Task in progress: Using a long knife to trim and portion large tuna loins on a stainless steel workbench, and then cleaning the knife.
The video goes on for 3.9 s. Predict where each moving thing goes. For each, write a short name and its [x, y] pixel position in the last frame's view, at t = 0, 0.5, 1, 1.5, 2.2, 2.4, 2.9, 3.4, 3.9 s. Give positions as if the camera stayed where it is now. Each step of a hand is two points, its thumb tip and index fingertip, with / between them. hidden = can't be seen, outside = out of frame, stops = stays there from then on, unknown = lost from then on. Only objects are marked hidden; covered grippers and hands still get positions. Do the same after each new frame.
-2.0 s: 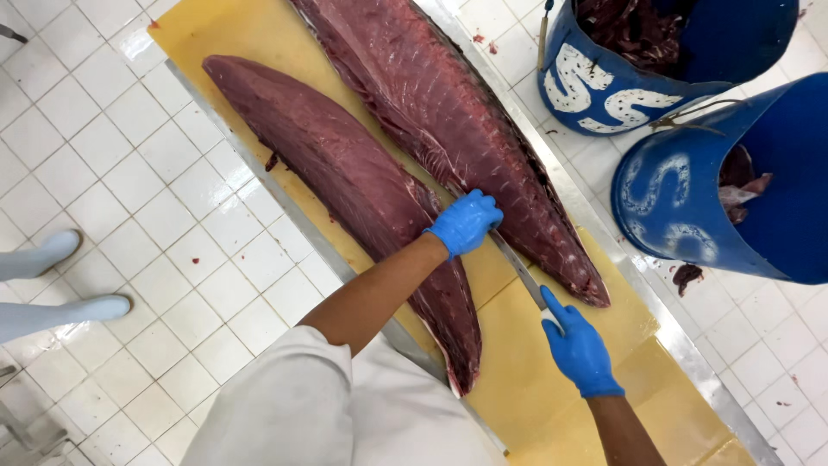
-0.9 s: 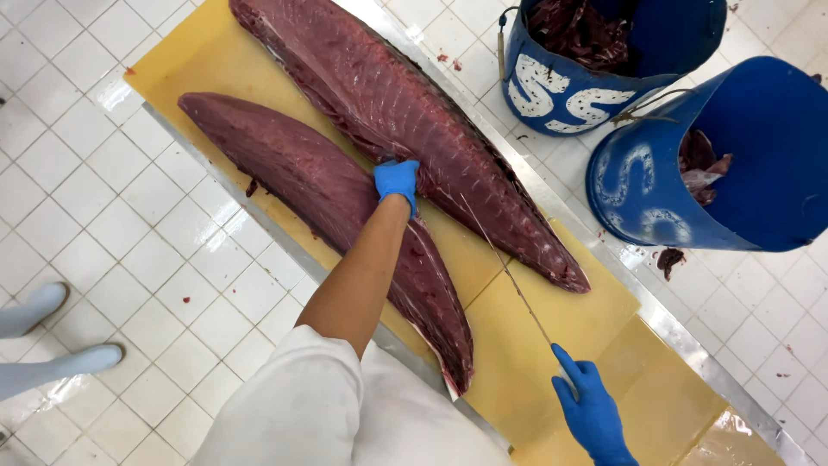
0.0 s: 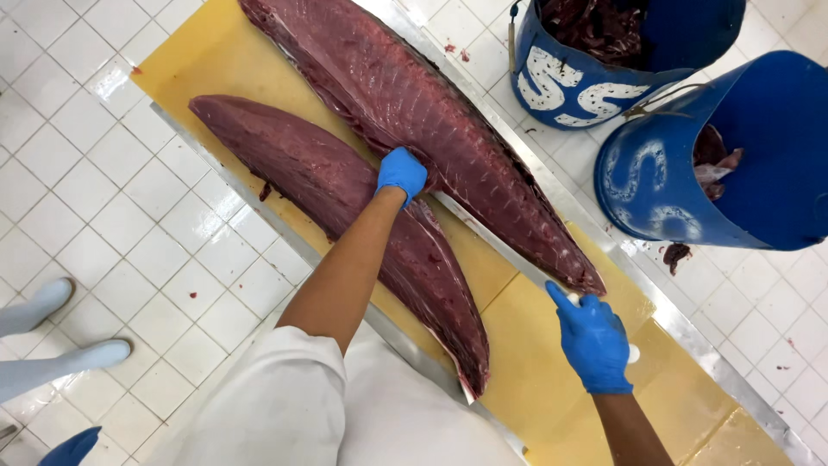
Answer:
long knife with white handle: [517, 261] [524, 247] [534, 236] [537, 222] [538, 245] [520, 228] [641, 320] outside outside
small tuna trimming: [417, 155] [420, 164] [427, 167] [424, 165] [417, 153] [421, 158] [706, 183] hidden hidden
small red tuna bits: hidden hidden hidden hidden [468, 202] [471, 197] [639, 235] [775, 420] outside
left hand: [406, 175]/[406, 186] [428, 183]/[413, 164] [428, 178]/[423, 165] [416, 171]/[423, 166] [411, 170]/[416, 157] [415, 168]/[412, 160] [644, 170]/[655, 176] outside outside
right hand: [566, 310]/[554, 285] [569, 290]/[554, 265] [598, 279]/[576, 259] [616, 264]/[581, 237] [616, 306]/[599, 279] [587, 278]/[566, 254] [633, 417]/[657, 392] outside outside

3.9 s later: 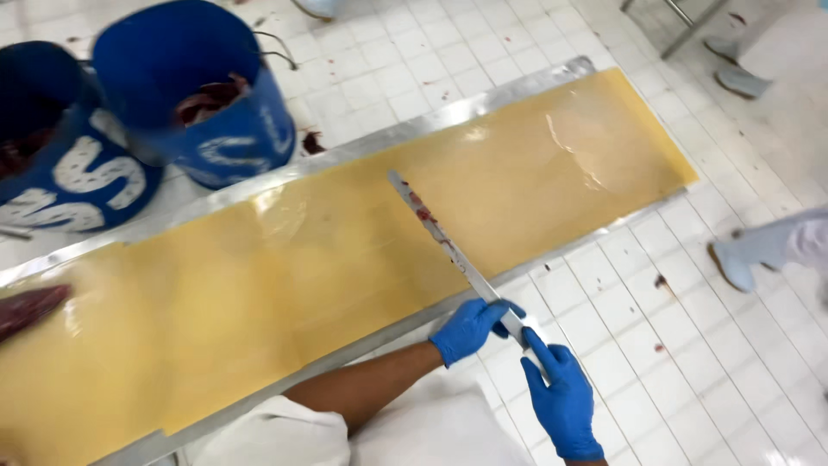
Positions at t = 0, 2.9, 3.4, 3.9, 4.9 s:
long knife with white handle: [463, 265] [456, 44] [330, 66] [192, 91] outside
small red tuna bits: [423, 212] outside hidden hidden hidden
left hand: [506, 302]/[524, 315] outside [333, 67]/[327, 79] [205, 166]/[218, 174] outside
right hand: [527, 364]/[532, 329] [499, 49]/[485, 48] unknown

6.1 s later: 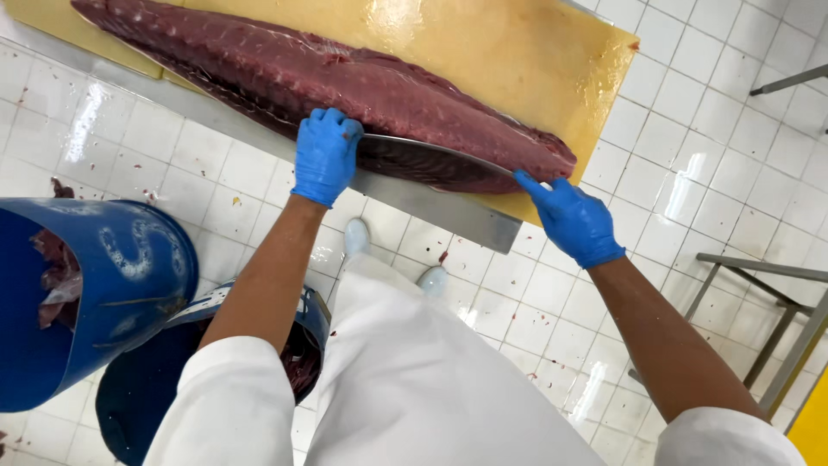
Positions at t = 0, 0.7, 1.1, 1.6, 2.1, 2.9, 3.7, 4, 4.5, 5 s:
long knife with white handle: [446, 150] [417, 138] [273, 95] [337, 145] [437, 160] [282, 97] [178, 66] [288, 142] [376, 141] [391, 153]
left hand: [354, 137]/[353, 137] [327, 118]/[335, 108] [190, 73]/[184, 71] [255, 118]/[255, 120] [343, 138]/[357, 132] [198, 62]/[192, 60] [72, 14]/[81, 20] [187, 112]/[196, 113] [271, 107]/[279, 104] [303, 115]/[301, 119]
right hand: [539, 202]/[519, 175] [490, 214]/[485, 182] [348, 161]/[327, 124] [421, 208]/[401, 177] [506, 224]/[498, 197] [354, 168]/[339, 133] [252, 110]/[204, 73] [370, 213]/[349, 176] [444, 213]/[435, 179] [461, 238]/[453, 204]

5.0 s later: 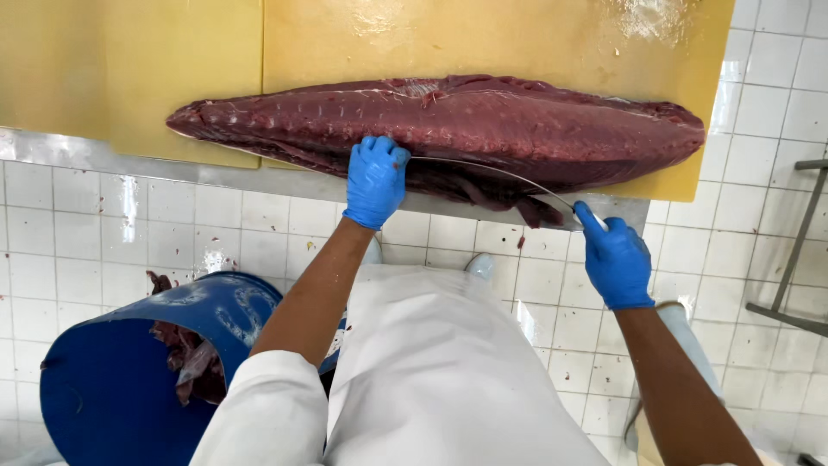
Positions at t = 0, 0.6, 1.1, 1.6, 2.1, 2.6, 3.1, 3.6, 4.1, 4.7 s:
long knife with white handle: [502, 172] [398, 156] [355, 147] [287, 172] [600, 183] [447, 166] [473, 169] [403, 160] [328, 145] [372, 148]
left hand: [401, 160]/[402, 165] [299, 147]/[296, 151] [269, 136]/[264, 138] [184, 161]/[193, 164] [499, 189]/[504, 181] [348, 148]/[350, 147] [375, 163]/[376, 162] [310, 151]/[309, 156] [238, 135]/[233, 140] [283, 138]/[283, 139]
right hand: [597, 236]/[581, 205] [501, 213]/[478, 183] [451, 206]/[435, 170] [403, 203]/[351, 181] [680, 228]/[688, 217] [531, 223]/[521, 192] [563, 229]/[550, 198] [503, 216]/[484, 186] [422, 181]/[396, 153] [469, 197]/[446, 165]

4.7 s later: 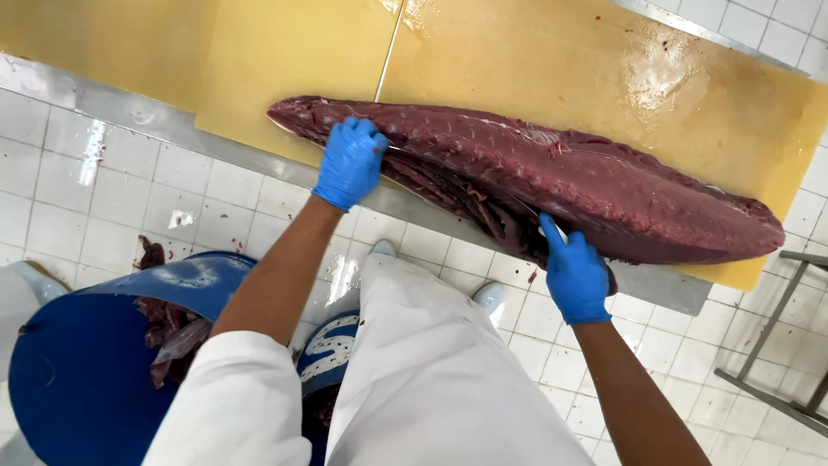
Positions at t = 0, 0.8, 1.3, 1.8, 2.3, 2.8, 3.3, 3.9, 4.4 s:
long knife with white handle: [472, 181] [542, 215] [621, 266] [450, 178] [443, 176] [530, 216] [587, 239] [627, 258] [478, 200]
left hand: [378, 148]/[378, 150] [434, 176]/[435, 180] [511, 230]/[519, 232] [350, 148]/[351, 147] [345, 153]/[352, 153] [408, 176]/[409, 177] [461, 204]/[465, 207] [534, 236]/[546, 231] [366, 160]/[383, 160]
right hand: [557, 250]/[544, 215] [638, 283]/[620, 247] [718, 340]/[703, 302] [542, 238]/[519, 205] [533, 240]/[513, 201] [623, 272]/[601, 233] [693, 300]/[671, 264] [696, 317]/[685, 284] [569, 259]/[555, 227]

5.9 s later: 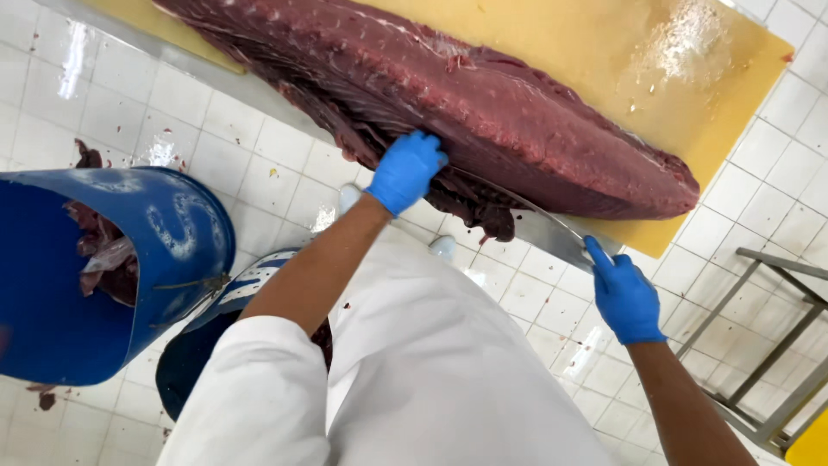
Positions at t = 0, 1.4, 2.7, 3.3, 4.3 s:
long knife with white handle: [524, 202] [455, 169] [399, 158] [356, 132] [239, 62]
long dark strip of tuna meat: [362, 145] [362, 145] [376, 161] [372, 159] [199, 158]
left hand: [431, 164]/[435, 165] [356, 122]/[358, 129] [422, 212]/[418, 204] [411, 210]/[414, 204] [186, 193]/[173, 175]
right hand: [598, 271]/[589, 238] [535, 238]/[522, 202] [450, 218]/[434, 179] [426, 204]/[407, 162] [314, 154]/[307, 114]

